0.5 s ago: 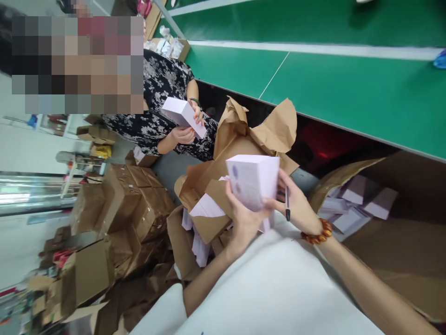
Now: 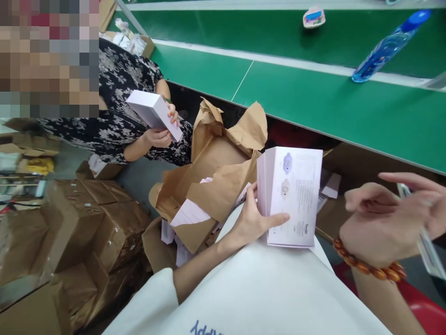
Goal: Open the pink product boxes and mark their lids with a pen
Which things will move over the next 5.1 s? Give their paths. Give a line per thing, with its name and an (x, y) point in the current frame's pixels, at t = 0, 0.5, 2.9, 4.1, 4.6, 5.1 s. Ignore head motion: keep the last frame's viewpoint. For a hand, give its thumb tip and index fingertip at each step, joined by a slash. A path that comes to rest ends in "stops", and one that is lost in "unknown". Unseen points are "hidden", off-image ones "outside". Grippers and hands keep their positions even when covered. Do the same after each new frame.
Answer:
pink product box: (290, 196) (316, 211) (296, 186) hidden hidden hidden
clear pen with black cap: (422, 233) (395, 245) hidden hidden hidden hidden
left hand: (291, 214)/(263, 183) (310, 235)/(277, 188) (264, 166)/(287, 172) (272, 205)/(273, 201) (232, 210)/(233, 208) (198, 224)/(185, 226)
right hand: (403, 189)/(349, 182) (313, 198)/(338, 228) unknown

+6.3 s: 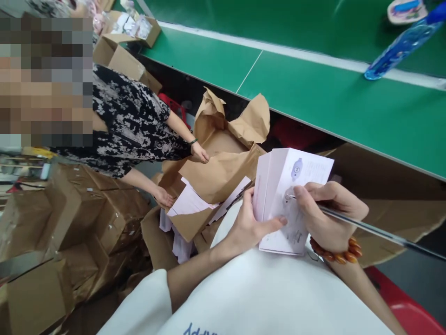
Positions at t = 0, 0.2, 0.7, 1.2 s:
clear pen with black cap: (366, 227) (373, 236) (377, 238) (377, 237)
right hand: (292, 188)/(306, 210) (298, 190)/(312, 218) (302, 190)/(314, 218) (306, 190)/(311, 214)

